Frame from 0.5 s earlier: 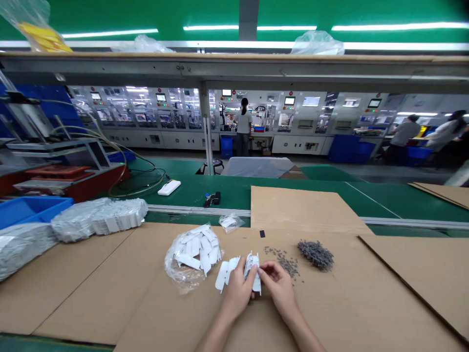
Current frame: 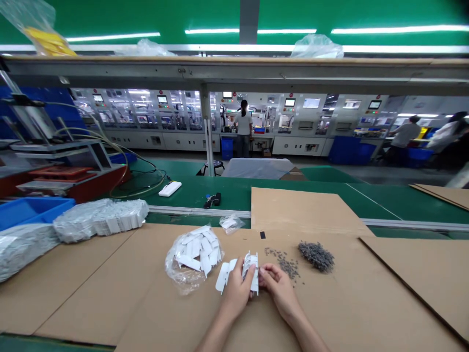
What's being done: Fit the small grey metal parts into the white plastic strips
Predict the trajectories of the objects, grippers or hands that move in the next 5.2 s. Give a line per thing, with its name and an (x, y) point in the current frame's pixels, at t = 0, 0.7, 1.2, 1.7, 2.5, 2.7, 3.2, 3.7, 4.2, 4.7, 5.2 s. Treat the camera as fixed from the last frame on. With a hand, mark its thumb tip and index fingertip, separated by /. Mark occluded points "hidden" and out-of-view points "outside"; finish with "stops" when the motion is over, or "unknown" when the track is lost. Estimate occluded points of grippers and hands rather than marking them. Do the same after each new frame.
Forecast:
first bunch of white plastic strips: (251, 271) (250, 270) (243, 264) (242, 262) (248, 266) (249, 265) (249, 269) stops
small grey metal part: hidden hidden (266, 256) (269, 260) (258, 272) (258, 271) (256, 271) (257, 271) stops
left hand: (254, 265)/(254, 268) (254, 267)/(254, 269) (243, 269)/(244, 270) (251, 265)/(251, 269) (255, 268)/(256, 272) (253, 266)/(256, 271) stops
right hand: (262, 272)/(260, 272) (261, 274)/(260, 279) (266, 259)/(267, 259) (269, 260)/(268, 264) (261, 275)/(259, 273) (262, 274)/(260, 274) (259, 273)/(258, 275) (260, 273)/(259, 273) (261, 271)/(258, 276) (261, 273)/(260, 276) (260, 276)/(259, 278)

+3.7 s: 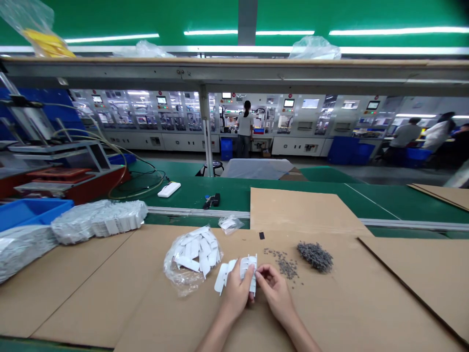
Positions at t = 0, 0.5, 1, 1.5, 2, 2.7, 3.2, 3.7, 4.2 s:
first bunch of white plastic strips: (248, 271) (246, 269) (249, 270) (248, 270) (238, 263) (242, 270) (244, 270) (246, 276) (253, 275)
small grey metal part: hidden hidden hidden hidden (297, 287) (254, 273) (258, 274) (260, 272) (257, 275)
left hand: (253, 267)/(254, 270) (250, 266)/(251, 268) (252, 267)/(252, 271) (252, 266)/(253, 269) (244, 268)/(242, 272) (255, 270)/(253, 276) (257, 272)/(256, 276) (246, 264)/(257, 274) (255, 270)/(255, 287)
right hand: (259, 273)/(258, 274) (259, 272)/(256, 277) (260, 274)/(258, 277) (258, 276)/(258, 279) (300, 287)/(299, 284) (258, 275)/(255, 276) (262, 275)/(259, 273) (263, 274)/(261, 275) (260, 278)/(259, 277)

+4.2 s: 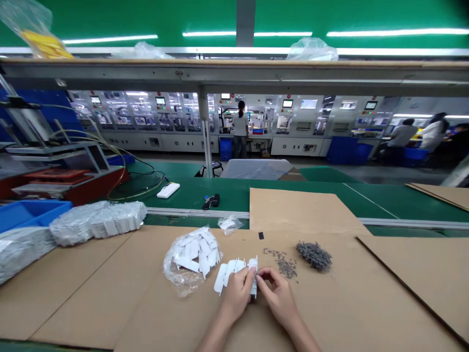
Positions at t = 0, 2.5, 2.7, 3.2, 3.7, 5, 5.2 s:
second bunch of white plastic strips: hidden hidden hidden hidden (209, 260) (255, 278) (252, 273)
left hand: (255, 270)/(255, 287) outside (181, 288)/(192, 277) (195, 268)/(218, 248) (204, 264)/(219, 258) (267, 284)/(267, 278) (263, 282)/(262, 277)
right hand: (260, 278)/(259, 277) (262, 279)/(258, 275) (261, 280)/(257, 276) (260, 278)/(254, 272) (259, 279)/(254, 276) (261, 282)/(258, 265) (260, 283)/(260, 269)

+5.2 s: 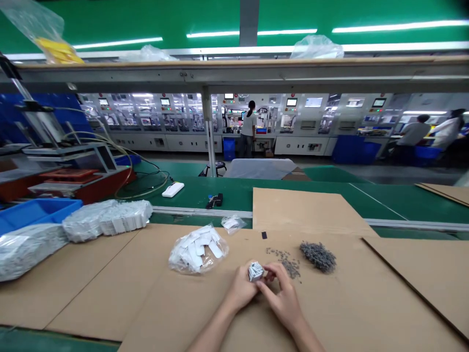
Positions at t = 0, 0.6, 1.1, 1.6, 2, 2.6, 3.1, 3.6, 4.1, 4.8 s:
second bunch of white plastic strips: (255, 272) (254, 272) (242, 268) (241, 265) (244, 264) (253, 275) (252, 276) (234, 259) (249, 276) (261, 280)
white plastic strip: hidden (270, 272) (270, 265) (264, 266) (259, 279) hidden hidden hidden hidden hidden
white plastic strip: hidden hidden hidden hidden hidden hidden hidden (254, 281) (263, 261) hidden
left hand: (266, 280)/(265, 276) (268, 280)/(259, 277) (253, 258)/(248, 262) (250, 259)/(246, 261) (257, 274)/(250, 267) (264, 283)/(259, 274) (264, 282)/(260, 274) (249, 259)/(241, 259) (259, 263)/(261, 260) (269, 282)/(269, 280)
right hand: (263, 282)/(263, 267) (269, 274)/(271, 263) (278, 269)/(279, 261) (271, 271)/(273, 267) (269, 278)/(267, 268) (266, 285)/(261, 277) (266, 282)/(264, 275) (267, 279)/(264, 278) (271, 271)/(266, 263) (269, 278)/(266, 268)

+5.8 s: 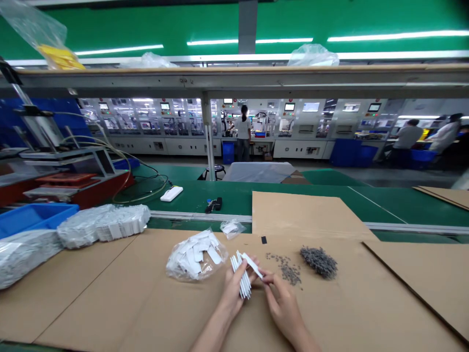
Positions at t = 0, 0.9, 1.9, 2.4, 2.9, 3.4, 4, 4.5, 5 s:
second bunch of white plastic strips: (241, 276) (264, 283) (259, 284) (261, 282) (245, 271) (249, 279) (253, 274) (254, 279) (252, 281)
white plastic strip: hidden hidden hidden hidden (279, 266) (261, 273) hidden hidden hidden
left hand: (246, 261)/(249, 256) (266, 290)/(267, 266) (266, 293)/(268, 288) (261, 288)/(266, 280) (256, 268)/(256, 269) (258, 270)/(262, 267) (262, 278)/(264, 270) (255, 268)/(255, 266) (257, 267)/(257, 278)
right hand: (267, 286)/(262, 284) (272, 281)/(269, 271) (266, 293)/(261, 284) (271, 285)/(269, 279) (283, 273)/(284, 268) (265, 285)/(264, 283) (263, 287)/(263, 271) (264, 282)/(261, 273) (267, 282)/(261, 282)

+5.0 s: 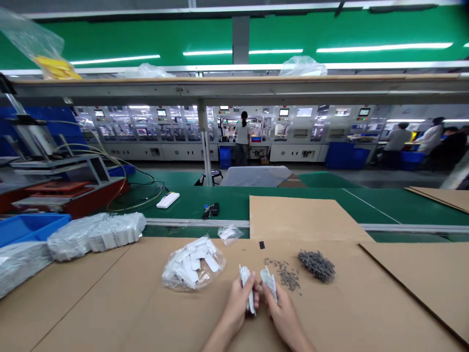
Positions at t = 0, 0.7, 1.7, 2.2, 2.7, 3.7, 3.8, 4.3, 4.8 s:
second bunch of white plastic strips: (250, 288) (254, 314) (263, 302) (261, 298) (259, 297) (253, 278) (250, 279) (242, 273) (241, 273)
left hand: (255, 273)/(255, 284) (263, 290)/(269, 296) (270, 315)/(276, 313) (275, 306)/(281, 301) (266, 302)/(268, 291) (261, 286)/(260, 273) (259, 286)/(257, 273) (254, 275)/(249, 274) (254, 274)/(249, 273)
right hand: (265, 288)/(259, 288) (255, 316)/(246, 294) (260, 307)/(265, 269) (260, 303)/(253, 284) (259, 301)/(253, 293) (272, 272)/(265, 271) (275, 274)/(271, 274) (277, 274)/(276, 271) (275, 275)/(272, 273)

